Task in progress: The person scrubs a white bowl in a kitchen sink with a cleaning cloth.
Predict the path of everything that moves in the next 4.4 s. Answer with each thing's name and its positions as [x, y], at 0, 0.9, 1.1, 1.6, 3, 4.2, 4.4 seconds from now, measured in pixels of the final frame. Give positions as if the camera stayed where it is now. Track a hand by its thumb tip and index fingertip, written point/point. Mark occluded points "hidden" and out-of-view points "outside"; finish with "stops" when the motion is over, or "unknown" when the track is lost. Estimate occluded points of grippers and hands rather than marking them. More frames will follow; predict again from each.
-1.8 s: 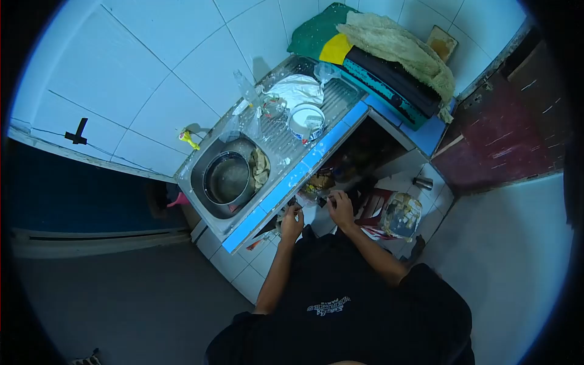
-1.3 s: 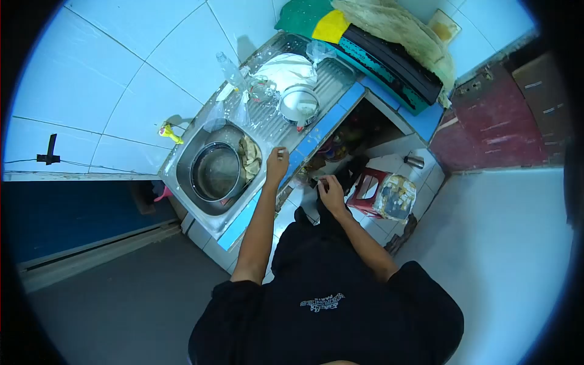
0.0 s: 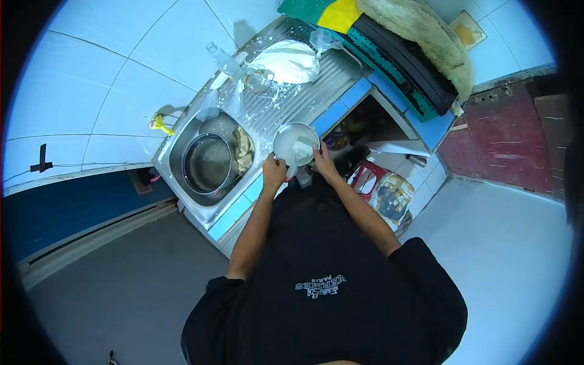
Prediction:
small brush with a red-tipped handle: [298, 156] [300, 151] [292, 142] [299, 146] [291, 154] [295, 132] [303, 144]
left hand: [282, 158]/[277, 154] [295, 162]/[301, 153] [292, 148]/[292, 140] [298, 153]/[301, 145] [294, 151]/[289, 148] [294, 136]/[294, 130] [304, 145]/[307, 138]

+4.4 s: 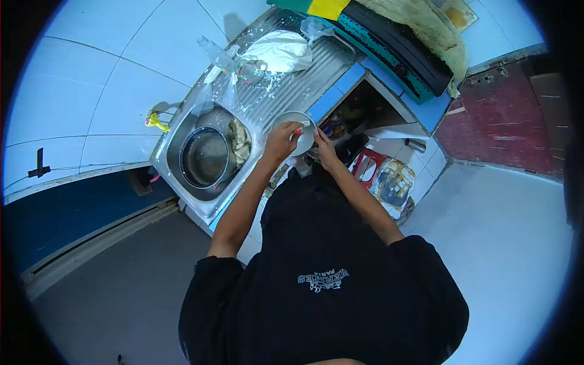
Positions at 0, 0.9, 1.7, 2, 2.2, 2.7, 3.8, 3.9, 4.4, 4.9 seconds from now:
small brush with a red-tipped handle: [299, 130] [295, 132] [282, 122] [286, 125] [292, 122] [302, 138] [289, 120] [286, 120] [296, 127] [284, 133]
left hand: [300, 131]/[302, 125] [302, 133]/[297, 129] [280, 118]/[277, 121] [285, 130]/[283, 123] [294, 130]/[295, 122] [300, 140]/[302, 134] [290, 116]/[286, 115] [287, 117]/[283, 115] [295, 139]/[300, 129] [289, 143]/[288, 137]

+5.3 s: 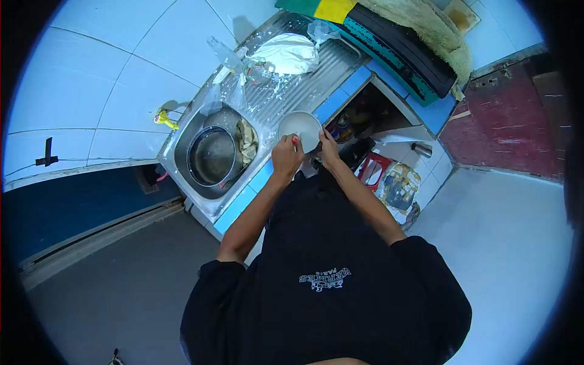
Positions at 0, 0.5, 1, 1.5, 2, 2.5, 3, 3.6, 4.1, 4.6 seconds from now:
small brush with a red-tipped handle: [295, 141] [287, 131] [302, 134] [303, 119] [296, 131] [294, 143] [297, 128] [289, 135] [300, 133] [283, 124]
left hand: [298, 139]/[295, 138] [289, 129]/[290, 125] [308, 135]/[306, 130] [305, 120]/[303, 116] [292, 137]/[296, 129] [296, 138]/[294, 137] [296, 122]/[293, 123] [290, 133]/[287, 131] [298, 126]/[297, 129] [284, 124]/[282, 125]

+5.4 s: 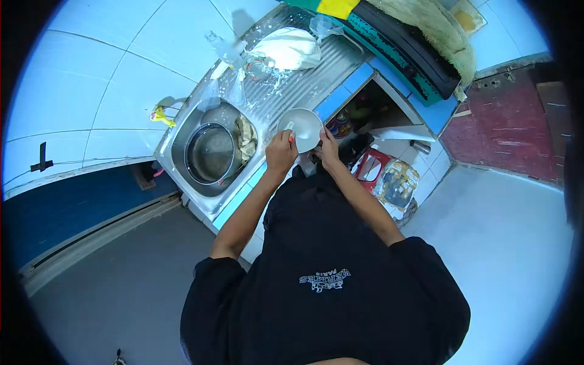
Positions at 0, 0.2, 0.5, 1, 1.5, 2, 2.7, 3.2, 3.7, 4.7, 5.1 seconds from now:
white bowl: [300, 130] [300, 129] [296, 120] [284, 106] [278, 98] stops
small brush with a red-tipped handle: [289, 130] [287, 132] [276, 128] [271, 116] [267, 113] stops
plastic bag with white contents: [289, 48] [289, 48] [289, 48] [289, 48] [289, 48] [288, 48] [287, 47] [300, 39] [334, 67] [336, 126] [335, 128]
left hand: [293, 139]/[291, 132] [287, 134]/[285, 131] [273, 124]/[271, 125] [265, 115]/[263, 115] [254, 112]/[258, 115] [247, 115]/[241, 121] [276, 95]/[262, 87] [315, 37]/[279, 21] [322, 49]/[326, 46] [293, 82]/[303, 86] [297, 85]/[306, 86]
right hand: [322, 129]/[320, 125] [322, 127]/[320, 124] [318, 118]/[318, 113] [304, 97]/[305, 93] [297, 86]/[296, 83] [277, 62]/[279, 49] [295, 26]/[292, 21] [301, 17]/[297, 12] [306, 43]/[299, 37] [343, 102]/[326, 106] [346, 107]/[334, 110]

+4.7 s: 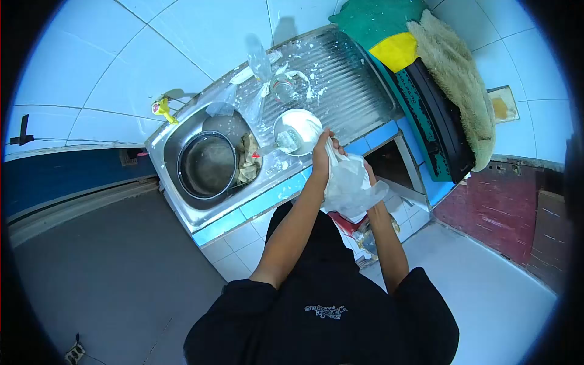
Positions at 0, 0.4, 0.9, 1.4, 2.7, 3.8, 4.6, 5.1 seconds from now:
plastic bag with white contents: [347, 179] [346, 182] [346, 183] [343, 185] [340, 187] [358, 181] [357, 183] [351, 181]
left hand: [324, 127]/[332, 134] [326, 131]/[334, 134] [331, 137]/[336, 138] [331, 138]/[333, 140] [324, 138]/[330, 141] [327, 140]/[329, 139] [328, 134]/[334, 137] [310, 132]/[325, 134]
right hand: [363, 159]/[344, 157] [365, 169]/[351, 165] [362, 172]/[354, 166] [355, 170]/[357, 163] [350, 172]/[348, 168] [349, 166]/[345, 162] stops

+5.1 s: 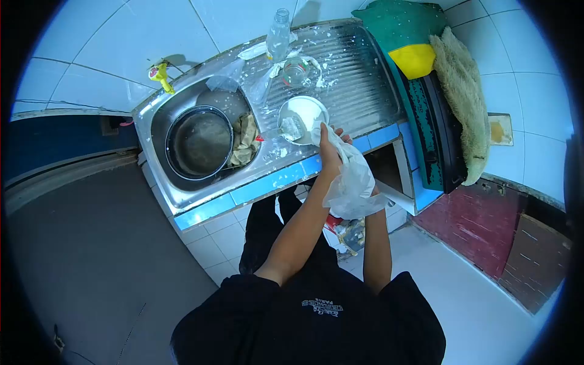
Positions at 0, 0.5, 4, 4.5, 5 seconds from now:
left hand: [319, 123]/[333, 127] [335, 123]/[337, 133] [326, 131]/[328, 134] [329, 128]/[327, 129] [311, 126]/[336, 122]

